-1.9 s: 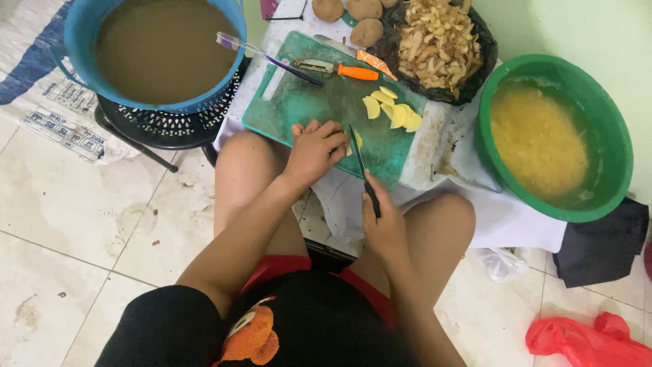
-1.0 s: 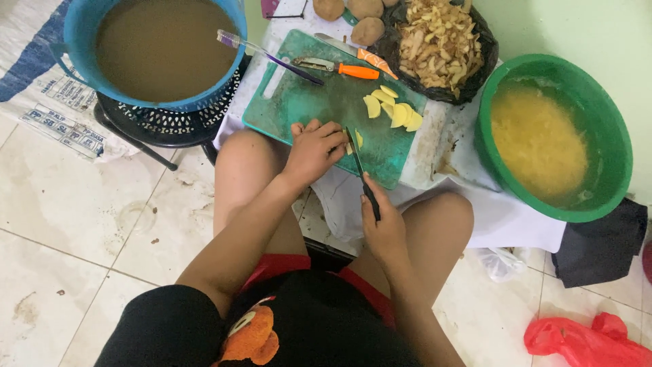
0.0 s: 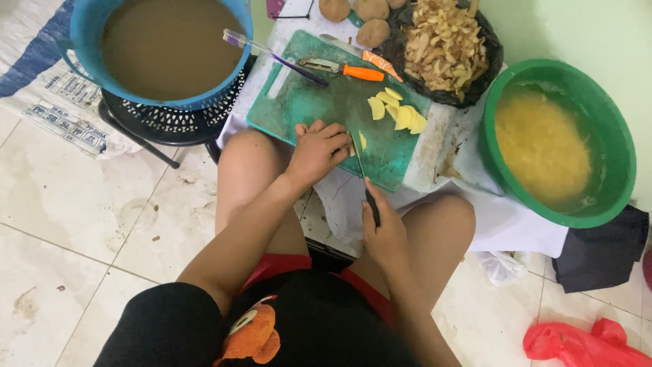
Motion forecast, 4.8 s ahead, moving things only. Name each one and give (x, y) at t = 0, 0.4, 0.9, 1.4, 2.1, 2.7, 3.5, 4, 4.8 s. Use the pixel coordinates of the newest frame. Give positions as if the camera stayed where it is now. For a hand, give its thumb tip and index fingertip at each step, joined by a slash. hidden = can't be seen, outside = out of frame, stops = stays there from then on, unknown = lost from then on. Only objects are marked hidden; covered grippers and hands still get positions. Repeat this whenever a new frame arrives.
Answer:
black-handled knife: (366, 180) (364, 175) (362, 167) (364, 170) (369, 174) (360, 163) (362, 171) (363, 177) (377, 181)
left hand: (346, 150)/(349, 143) (346, 151)/(348, 145) (351, 146)/(350, 145) (350, 144)/(347, 146) (344, 151)/(346, 147) (345, 151)/(346, 148) (351, 145)/(337, 152) (350, 146)/(341, 154) (365, 183)/(376, 166)
right hand: (369, 203)/(367, 178) (369, 197)/(368, 171) (365, 186)/(365, 164) (368, 191)/(366, 167) (373, 195)/(372, 172) (365, 181)/(364, 158) (367, 191)/(365, 168) (368, 200)/(366, 176) (378, 206)/(376, 184)

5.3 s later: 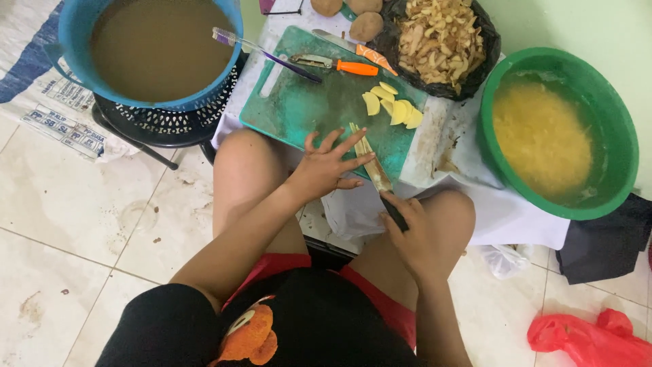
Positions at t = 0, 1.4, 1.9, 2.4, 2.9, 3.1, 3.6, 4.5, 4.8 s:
black-handled knife: (381, 183) (441, 153) (543, 152) (577, 168) (517, 166) (488, 166) (436, 152) (374, 177) (371, 179)
stack of potato slices: (363, 147) (411, 112) hidden hidden hidden hidden hidden hidden hidden
stack of potato slices: hidden hidden hidden (381, 97) (389, 102) hidden hidden (352, 143) (352, 146)
left hand: (365, 180)/(374, 154) (347, 145)/(342, 131) (393, 135)/(392, 118) (397, 125)/(398, 115) (386, 112)/(388, 107) (383, 102)/(387, 100) (380, 107)/(380, 106) (348, 140)/(352, 128) (349, 144)/(354, 142)
right hand: (388, 215)/(382, 192) (463, 161)/(455, 148) (545, 171)/(555, 157) (579, 200)/(591, 174) (520, 199)/(529, 172) (491, 196)/(496, 171) (436, 179)/(446, 159) (376, 203)/(376, 178) (374, 203)/(375, 183)

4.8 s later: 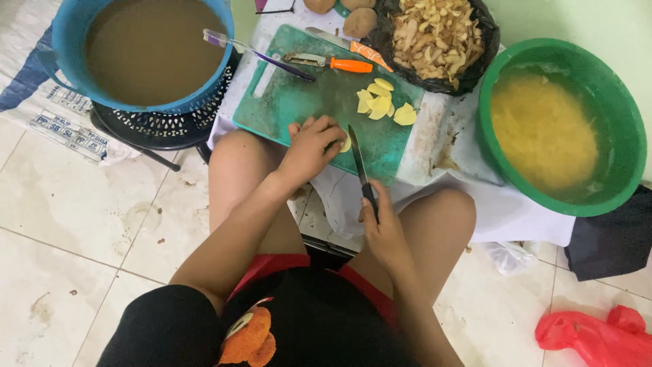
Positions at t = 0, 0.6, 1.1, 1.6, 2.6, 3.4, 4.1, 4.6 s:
black-handled knife: (364, 176) (356, 163) (363, 169) (358, 156) (357, 176) (355, 164) (354, 162) (358, 168)
right hand: (366, 201)/(368, 180) (359, 186)/(358, 159) (366, 194)/(365, 166) (360, 179)/(360, 154) (360, 200)/(359, 171) (358, 188)/(359, 160) (356, 181)/(358, 156) (361, 191)/(361, 165)

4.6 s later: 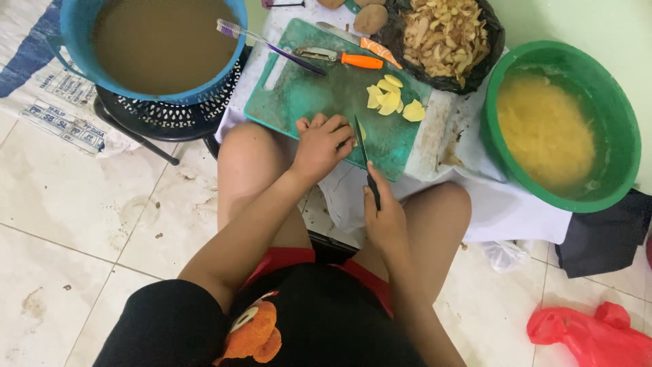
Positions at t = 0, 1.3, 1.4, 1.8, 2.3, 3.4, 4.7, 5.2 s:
right hand: (371, 189)/(370, 163) (368, 188)/(368, 163) (366, 192)/(365, 165) (363, 187)/(364, 162) (366, 191)/(366, 166) (365, 195)/(365, 170) (359, 180)/(361, 157) (364, 192)/(364, 167)

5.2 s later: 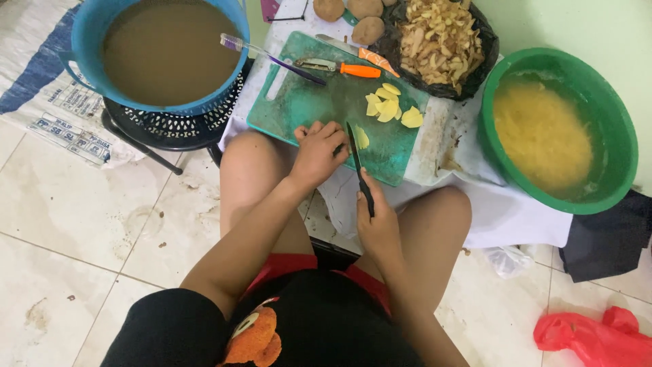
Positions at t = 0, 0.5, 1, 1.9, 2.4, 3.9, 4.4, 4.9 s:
black-handled knife: (360, 171) (356, 164) (373, 167) (389, 176) (436, 166) (378, 186) (511, 154) (574, 179)
stack of potato slices: (362, 138) (362, 136) (358, 137) (355, 137) (408, 109) hidden hidden hidden
left hand: (346, 144)/(344, 145) (346, 145)/(344, 144) (347, 144)/(345, 144) (344, 148)/(355, 138) (346, 144)/(346, 126) (343, 146)/(344, 139) (343, 141)/(338, 126) (343, 142)/(337, 126)
right hand: (362, 194)/(362, 169) (360, 186)/(360, 161) (376, 193)/(377, 168) (406, 184)/(394, 167) (454, 178)/(446, 153) (392, 197)/(387, 185) (524, 173)/(525, 160) (575, 201)/(584, 188)

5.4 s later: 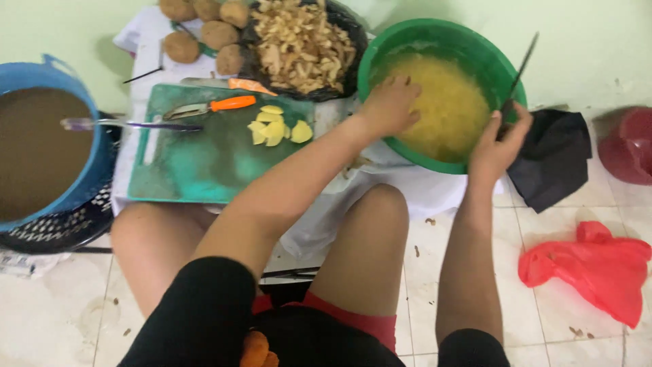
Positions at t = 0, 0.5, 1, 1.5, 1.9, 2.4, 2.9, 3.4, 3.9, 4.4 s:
black-handled knife: (513, 90) (506, 91) (509, 92) (508, 91) (512, 91) (511, 95) (511, 95) (510, 94) (499, 94) (507, 92)
handful of thin potato strips: hidden (427, 116) (415, 110) (428, 89) (429, 91) (429, 115) (416, 76) (436, 75) (449, 92) (442, 118)
left hand: (413, 114)/(414, 94) (423, 156)/(436, 118) (416, 104)/(420, 86) (431, 93)/(432, 87) (435, 88)/(425, 61) (414, 139)/(426, 107) (418, 82)/(429, 65) (432, 90)/(436, 65) (454, 117)/(441, 85) (429, 127)/(441, 110)
right hand: (496, 118)/(512, 104) (490, 118)/(505, 106) (493, 116)/(508, 106) (487, 118)/(506, 107) (491, 120)/(508, 109) (491, 119)/(507, 110) (490, 119)/(508, 109) (490, 119)/(508, 108) (481, 118)/(500, 107) (490, 117)/(507, 105)

